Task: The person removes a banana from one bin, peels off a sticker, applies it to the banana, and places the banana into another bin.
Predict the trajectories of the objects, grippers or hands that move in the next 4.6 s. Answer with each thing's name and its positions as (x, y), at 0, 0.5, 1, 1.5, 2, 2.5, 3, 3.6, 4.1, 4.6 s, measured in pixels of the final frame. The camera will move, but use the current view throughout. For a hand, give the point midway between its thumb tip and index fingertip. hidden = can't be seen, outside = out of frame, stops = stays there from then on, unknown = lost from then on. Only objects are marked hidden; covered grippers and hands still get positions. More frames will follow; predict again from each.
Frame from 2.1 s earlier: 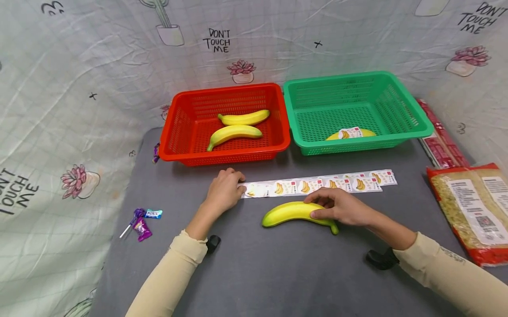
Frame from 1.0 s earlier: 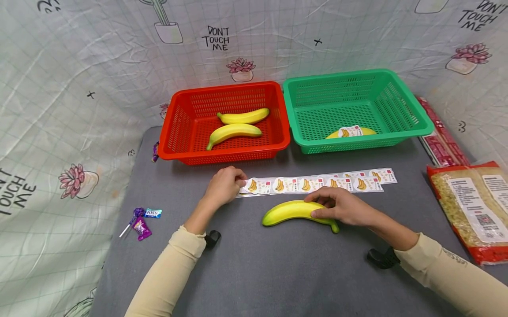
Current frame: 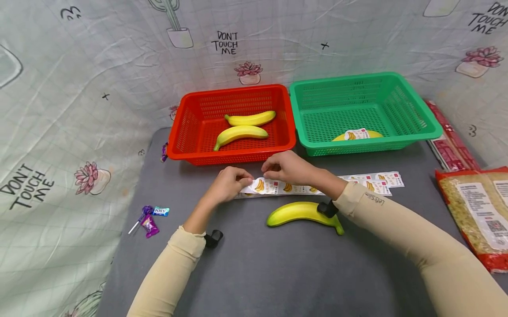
white banana label sticker: (266, 186) (267, 187) (268, 187) (266, 185) (272, 181) (289, 182) (289, 181) (296, 183) stops
left hand: (251, 181) (253, 181) (254, 182) (253, 182) (253, 181) (249, 183) (249, 181) (284, 173) stops
right hand: (262, 176) (260, 181) (262, 182) (263, 179) (269, 174) (286, 174) (288, 174) (293, 173) (293, 175) (299, 172)

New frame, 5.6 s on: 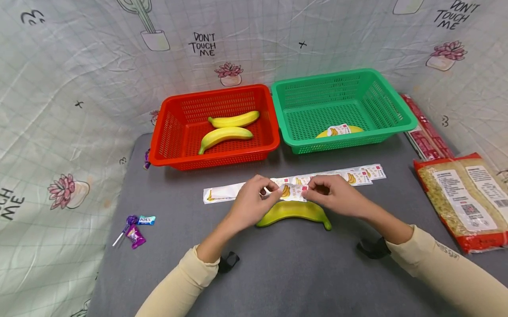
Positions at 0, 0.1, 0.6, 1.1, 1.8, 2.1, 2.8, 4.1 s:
white banana label sticker: (293, 192) (295, 199) (291, 209) stops
left hand: (279, 193) (280, 201) (276, 214) (274, 210) (286, 207) stops
right hand: (306, 197) (308, 203) (304, 212) (303, 210) (303, 211) (303, 209) (293, 206) unknown

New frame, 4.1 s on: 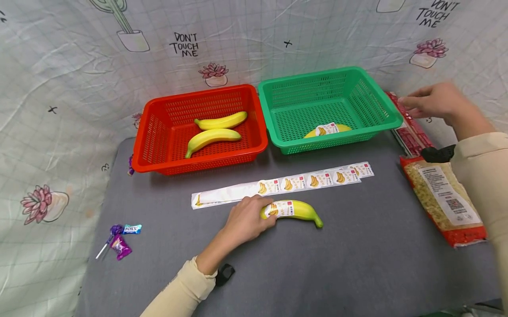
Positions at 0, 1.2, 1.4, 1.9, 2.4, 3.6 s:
yellow banana: (289, 209) (297, 193) (310, 173) (339, 106) (334, 112) (326, 120)
white banana label sticker: (279, 209) (286, 195) (298, 175) (331, 107) (330, 112) (321, 120)
left hand: (274, 210) (279, 196) (290, 177) (321, 112) (320, 114) (308, 113)

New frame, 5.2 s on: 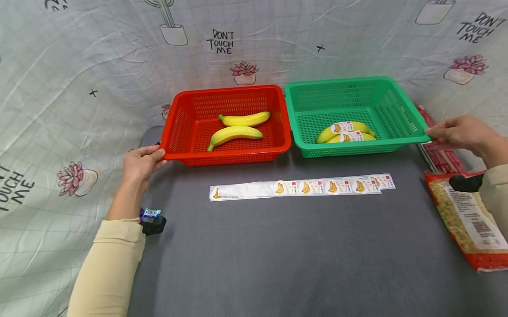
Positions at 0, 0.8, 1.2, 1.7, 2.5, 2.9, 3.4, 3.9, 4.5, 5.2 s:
yellow banana: (234, 132) (234, 132) (234, 132) (231, 136) (231, 135) (225, 122) (256, 115) (305, 206) (307, 213) (307, 214)
left hand: (161, 149) (158, 149) (157, 150) (158, 149) (157, 149) (157, 148) (160, 148) (160, 148) (160, 147) (243, 174)
right hand: (429, 131) (264, 86) (223, 119) (227, 134) (228, 133) (224, 121) (258, 115) (303, 204) (305, 212) (305, 212)

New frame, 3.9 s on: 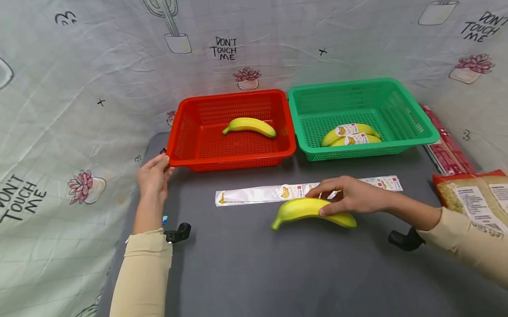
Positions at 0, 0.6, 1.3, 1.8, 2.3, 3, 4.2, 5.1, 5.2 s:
white banana label sticker: (292, 191) (292, 191) (292, 191) (292, 191) (292, 191) (292, 191) (297, 189) (306, 182) (308, 183)
left hand: (166, 154) (165, 153) (249, 178) (274, 187) (275, 188) (277, 185) (281, 187) (275, 186) (274, 187)
right hand: (312, 205) (314, 214) (313, 214) (313, 213) (313, 213) (313, 198) (292, 184) (304, 175) (306, 176)

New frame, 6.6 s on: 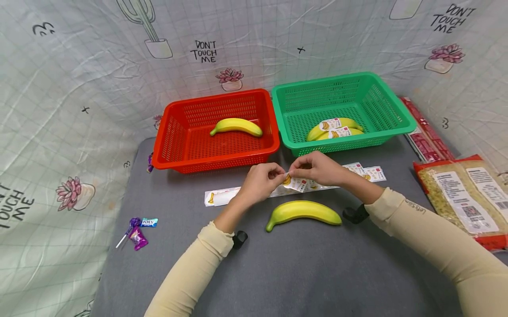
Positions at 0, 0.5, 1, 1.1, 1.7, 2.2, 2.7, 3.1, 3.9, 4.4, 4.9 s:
white banana label sticker: (295, 182) (295, 183) (295, 184) (296, 185) (303, 205) stops
left hand: (284, 177) (284, 180) (283, 183) (284, 184) (292, 205) (293, 208) stops
right hand: (289, 175) (298, 172) (307, 185) (308, 187) (314, 208) (313, 207) (312, 205) (305, 207) (307, 209) (338, 141) (412, 113)

